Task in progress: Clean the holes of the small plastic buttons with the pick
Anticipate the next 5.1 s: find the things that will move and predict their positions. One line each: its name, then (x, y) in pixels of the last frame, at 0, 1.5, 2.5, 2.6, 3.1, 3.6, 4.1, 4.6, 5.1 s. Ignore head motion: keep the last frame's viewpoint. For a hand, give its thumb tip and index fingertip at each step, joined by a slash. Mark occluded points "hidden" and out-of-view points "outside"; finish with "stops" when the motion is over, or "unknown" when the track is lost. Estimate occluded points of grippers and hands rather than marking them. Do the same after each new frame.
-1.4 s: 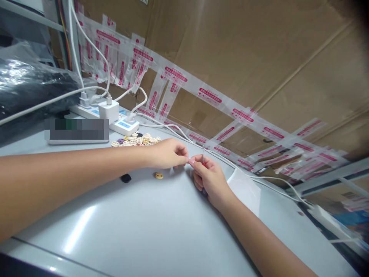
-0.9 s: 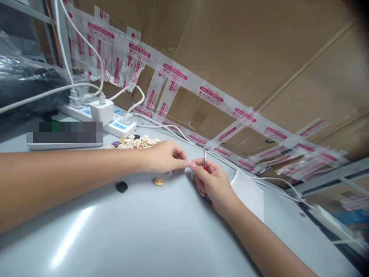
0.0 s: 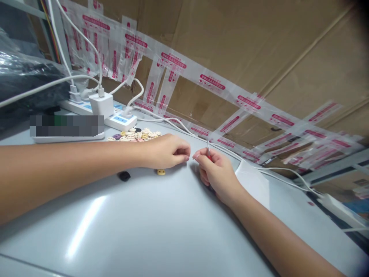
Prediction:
small screwdriver pick with purple and red handle: (209, 158) (212, 161) (213, 161) (213, 161) (213, 160) (213, 162) stops
left hand: (186, 159)/(185, 163) (193, 154)/(189, 156) (179, 158)/(178, 160) (183, 155)/(182, 156) (191, 156)/(188, 153) (190, 159)/(190, 154) (192, 159)/(191, 158) (195, 155)/(201, 153) (194, 158)/(197, 158)

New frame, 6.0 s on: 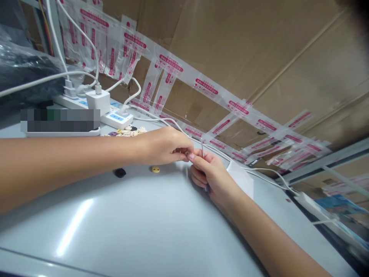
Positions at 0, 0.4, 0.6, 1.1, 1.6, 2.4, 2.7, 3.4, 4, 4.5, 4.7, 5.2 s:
small screwdriver pick with purple and red handle: (204, 164) (227, 157) (233, 155) (202, 160) (199, 160) (194, 176) stops
flat white pouch: (241, 181) (241, 181) (241, 181) (241, 181) (241, 181) (241, 181) (241, 181) (233, 183) (243, 167) (259, 160) (259, 159) (245, 184)
left hand: (188, 156)/(189, 158) (172, 161)/(181, 163) (173, 166)/(182, 165) (176, 170)/(173, 175) (177, 169)/(177, 175) (179, 170)/(179, 175) (178, 171)/(180, 175) (177, 171)/(179, 174) (176, 171)/(181, 172) (177, 171)/(181, 172) (176, 171)/(180, 172) (201, 141)/(204, 145)
right hand: (188, 154)/(191, 160) (208, 146)/(215, 149) (211, 149)/(220, 151) (190, 157)/(195, 161) (189, 155)/(194, 155) (207, 144)/(205, 150) (224, 195)/(226, 208) (230, 201)/(222, 196) (258, 177)/(250, 178) (272, 154)/(268, 156) (278, 155)/(275, 161) (269, 202)/(247, 194)

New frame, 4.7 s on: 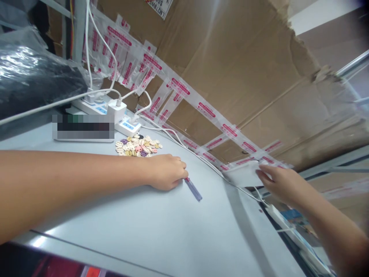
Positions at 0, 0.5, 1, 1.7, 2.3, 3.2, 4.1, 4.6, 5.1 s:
small screwdriver pick with purple and red handle: (190, 185) (190, 185) (190, 185) (188, 173) (191, 175) (191, 176) (194, 175) (194, 177) (194, 178)
yellow plastic button: hidden (162, 176) (162, 176) (175, 167) (185, 159) (189, 162) (190, 160) (192, 162) (191, 163)
flat white pouch: (243, 175) (232, 197) stops
left hand: (179, 180)/(181, 181) (205, 159)/(206, 161) unknown
right hand: (257, 173)/(255, 177) (249, 210)/(234, 203) (226, 190)/(222, 168) (189, 176)/(189, 179) (192, 176)/(190, 182) (192, 178)/(187, 183) (194, 176)/(189, 182) (193, 177)/(188, 186) (198, 183)/(193, 186)

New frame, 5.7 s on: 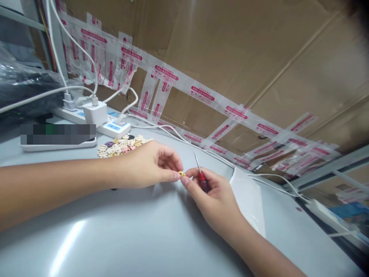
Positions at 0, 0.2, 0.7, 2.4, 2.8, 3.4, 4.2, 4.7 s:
small screwdriver pick with purple and red handle: (202, 178) (206, 176) (201, 177) (184, 174) stops
yellow plastic button: (181, 174) (176, 164) (181, 177) hidden hidden (172, 186) (170, 186) (169, 186)
left hand: (181, 180)/(181, 174) (179, 172)/(178, 167) (178, 180)/(175, 183) (159, 197)/(155, 196) (160, 194)/(155, 194) (165, 187)/(163, 191) (190, 166)/(200, 153) unknown

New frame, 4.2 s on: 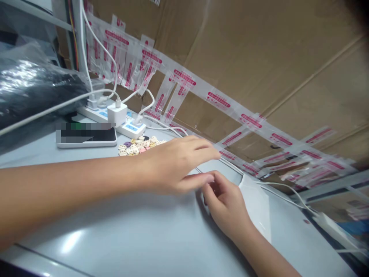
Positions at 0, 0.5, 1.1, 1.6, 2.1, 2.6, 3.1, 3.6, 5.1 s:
yellow plastic button: (187, 190) (185, 189) (185, 189) (187, 187) (188, 184) (190, 182) (202, 180) hidden (210, 176)
right hand: (203, 181)/(203, 188) (218, 186)/(217, 192) (204, 178)/(202, 187) (203, 178)/(202, 186) (202, 180)/(205, 187) (201, 181)/(203, 185) (204, 181)/(205, 183) (218, 174)/(220, 174) (212, 179)/(210, 181)

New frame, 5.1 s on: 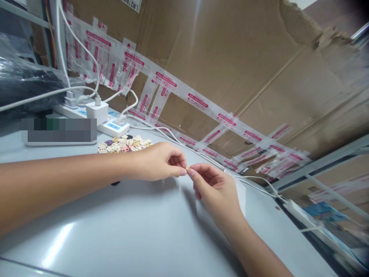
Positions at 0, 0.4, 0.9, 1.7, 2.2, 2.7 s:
yellow plastic button: (187, 168) (177, 199) (180, 209) (182, 168) (181, 167) (188, 167)
left hand: (185, 175)/(182, 175) (178, 175)/(180, 172) (176, 214)/(178, 223) (182, 175)/(184, 170) (179, 173)/(187, 169) (189, 171)/(192, 169)
right hand: (187, 170)/(188, 174) (187, 169)/(188, 172) (192, 167)/(195, 170) (188, 170)/(192, 171) (188, 170)/(192, 171) (190, 170)/(187, 168)

